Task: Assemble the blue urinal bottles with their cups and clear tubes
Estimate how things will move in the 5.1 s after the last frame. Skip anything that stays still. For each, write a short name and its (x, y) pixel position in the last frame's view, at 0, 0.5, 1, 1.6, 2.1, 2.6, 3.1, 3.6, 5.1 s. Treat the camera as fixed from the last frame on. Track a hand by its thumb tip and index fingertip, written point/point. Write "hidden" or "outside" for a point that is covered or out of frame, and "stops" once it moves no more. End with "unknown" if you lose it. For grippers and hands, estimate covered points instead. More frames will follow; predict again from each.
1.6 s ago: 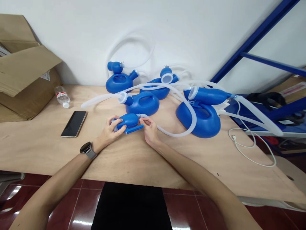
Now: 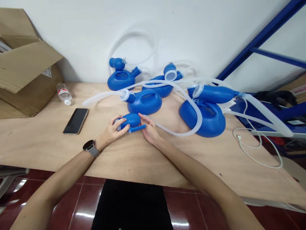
blue urinal cup with handle: (131, 121) (125, 116) (133, 119) (134, 117) (128, 115) (125, 116) (125, 117) (125, 117) (127, 136)
clear corrugated tube: (199, 119) (195, 117) (203, 120) (205, 120) (213, 120) (209, 121) (207, 121) (206, 120) (168, 138)
left hand: (123, 127)/(130, 127) (116, 121)/(121, 118) (116, 123)/(123, 121) (119, 122)/(121, 117) (113, 113)/(113, 113) (112, 113)/(113, 111) (113, 114)/(114, 112) (114, 115)/(114, 113) (120, 119)/(114, 105)
right hand: (139, 120)/(138, 114) (137, 119)/(138, 121) (137, 117)/(140, 125) (139, 116)/(141, 122) (139, 114)/(140, 120) (138, 117)/(141, 123) (136, 119)/(141, 123) (136, 118)/(139, 125) (158, 114)/(161, 101)

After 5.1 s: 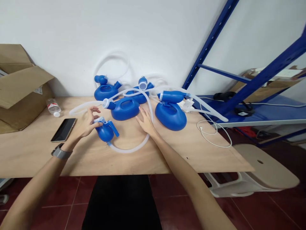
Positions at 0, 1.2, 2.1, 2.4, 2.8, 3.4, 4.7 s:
blue urinal cup with handle: (105, 131) (128, 98) (101, 96) (74, 87) stops
blue urinal bottle: (125, 109) (128, 112) (108, 113) (95, 107) (95, 107) (94, 106) (80, 102)
clear corrugated tube: (147, 137) (143, 133) (109, 144) (82, 139) (82, 139) (63, 135) (29, 118)
blue urinal cup with handle: (172, 96) (172, 96) (172, 96) (172, 96) (172, 96) (172, 96) (134, 118)
blue urinal bottle: (171, 116) (171, 116) (171, 116) (171, 116) (171, 116) (171, 116) (137, 130)
clear corrugated tube: (223, 119) (223, 119) (223, 119) (223, 119) (223, 119) (223, 119) (196, 138)
translucent cup cap: (161, 96) (161, 96) (161, 96) (161, 96) (161, 96) (161, 96) (122, 117)
left hand: (102, 122)/(98, 111) (133, 90)/(127, 88) (103, 112)/(99, 90) (86, 101)/(82, 89) (72, 85)/(72, 82) (108, 116)/(108, 109) (122, 125)/(119, 106)
right hand: (137, 117)/(139, 106) (130, 119)/(128, 111) (146, 114)/(144, 110) (142, 118)/(140, 113) (141, 120)/(139, 114) (146, 115)/(147, 106) (140, 122)/(141, 114)

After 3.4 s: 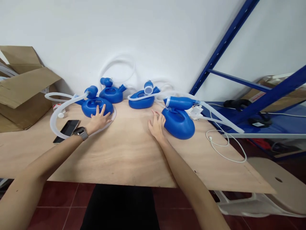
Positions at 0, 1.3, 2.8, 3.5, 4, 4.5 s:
blue urinal bottle: (97, 107) (85, 103) stops
clear corrugated tube: (65, 136) (32, 117) stops
blue urinal cup with handle: (181, 103) (138, 123) (126, 130) (138, 124) (130, 128) (135, 128)
blue urinal bottle: (179, 123) (141, 136) (167, 122) stops
clear corrugated tube: (239, 130) (203, 151) (196, 139) (199, 141) (201, 135) (205, 128)
translucent cup cap: (168, 102) (125, 121) (113, 130) (108, 124) hidden hidden
white plastic ring: hidden hidden hidden (127, 122) (119, 128) (112, 127)
left hand: (111, 120)/(111, 112) (125, 131)/(123, 110) (114, 124)/(115, 132) (108, 121)/(105, 117) (119, 131)/(118, 134) (114, 130)/(110, 134)
right hand: (150, 120)/(152, 111) (144, 127)/(145, 120) (120, 135)/(127, 125) (138, 124)/(138, 122) (130, 128)/(133, 123) (134, 125)/(136, 124)

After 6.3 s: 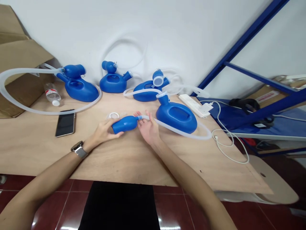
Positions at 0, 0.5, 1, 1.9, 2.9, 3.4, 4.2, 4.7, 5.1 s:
blue urinal cup with handle: (125, 124) (129, 124) (131, 118) (137, 129) (132, 125) (135, 127) stops
blue urinal bottle: (177, 118) (177, 118) (177, 118) (177, 118) (177, 118) (178, 117) (178, 119) (171, 118) (170, 116)
clear corrugated tube: (209, 135) (233, 81) (241, 104) (268, 69) (237, 117) (242, 115) (234, 126) stops
white plastic ring: hidden hidden hidden hidden hidden hidden (155, 99) (148, 101) (150, 103)
left hand: (121, 132)/(119, 119) (120, 120)/(126, 127) (116, 126)/(124, 125) (124, 124)/(128, 131) (124, 133)/(128, 125) (154, 107)/(156, 95) (139, 102)/(137, 86) (145, 103)/(148, 97) (156, 106)/(146, 108)
right hand: (149, 110)/(147, 111) (160, 92)/(151, 92) (169, 94)/(160, 99) (174, 97)/(174, 93) (165, 93)/(167, 99) (159, 102)/(165, 101) (156, 108)/(159, 101) (148, 111)/(152, 102) (149, 112)/(151, 103)

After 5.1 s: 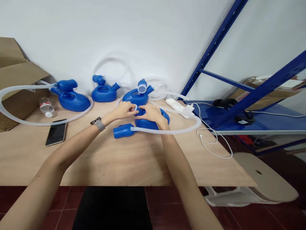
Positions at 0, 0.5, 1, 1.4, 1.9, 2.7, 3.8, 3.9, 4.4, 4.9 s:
blue urinal cup with handle: (124, 131) (124, 131) (124, 131) (124, 131) (120, 135) (116, 138) (121, 131) stops
blue urinal bottle: (152, 119) (149, 122) (150, 119) (142, 120) (142, 120) (142, 120) (143, 119) (143, 120) stops
white plastic ring: (103, 123) (103, 123) (103, 123) (103, 123) (103, 123) (103, 123) (118, 108) (128, 113) stops
white plastic ring: (133, 109) (132, 110) (116, 104) (97, 125) (100, 130) (106, 138) hidden hidden hidden hidden
left hand: (138, 111)/(130, 114) (138, 113)/(128, 115) (119, 108)/(111, 111) (103, 124)/(103, 125) (106, 128)/(108, 130) (104, 129)/(114, 126) (119, 112)/(121, 104) (127, 112)/(129, 105) (135, 117)/(133, 107) (135, 116)/(134, 109)
right hand: (135, 117)/(137, 109) (134, 120)/(135, 111) (136, 117)/(138, 107) (128, 127)/(125, 119) (120, 142)/(118, 130) (115, 146)/(116, 134) (146, 118)/(151, 107) stops

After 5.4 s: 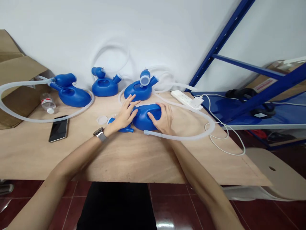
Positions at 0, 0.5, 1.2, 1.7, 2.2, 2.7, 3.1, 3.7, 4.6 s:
blue urinal cup with handle: (122, 127) (122, 127) (115, 126) (118, 128) (112, 133) (114, 133) (121, 125) (129, 119) (119, 123)
blue urinal bottle: (147, 117) (149, 117) (156, 114) stops
translucent cup cap: (102, 119) (103, 120) (105, 120) (108, 122) (105, 128) (108, 130) (113, 120) (121, 113) (114, 118)
white plastic ring: (132, 107) (132, 105) (136, 99) stops
white plastic ring: hidden hidden (107, 122) (112, 122) (107, 128) (109, 130) (117, 120) (123, 112) (115, 118)
left hand: (137, 110)/(140, 102) (134, 115)/(132, 96) (105, 126)/(108, 113) (109, 123)/(114, 114) (102, 121)/(114, 116) (106, 120)/(114, 113) (113, 127)/(115, 116) (112, 124)/(115, 116) (118, 130)/(117, 131)
right hand: (148, 113)/(155, 104) (152, 111)/(159, 103) (121, 133)/(120, 122) (127, 126)/(126, 128) (120, 136)/(119, 126) (122, 140)/(120, 128) (131, 123)/(130, 119) (136, 118)/(135, 116) (120, 132)/(122, 133)

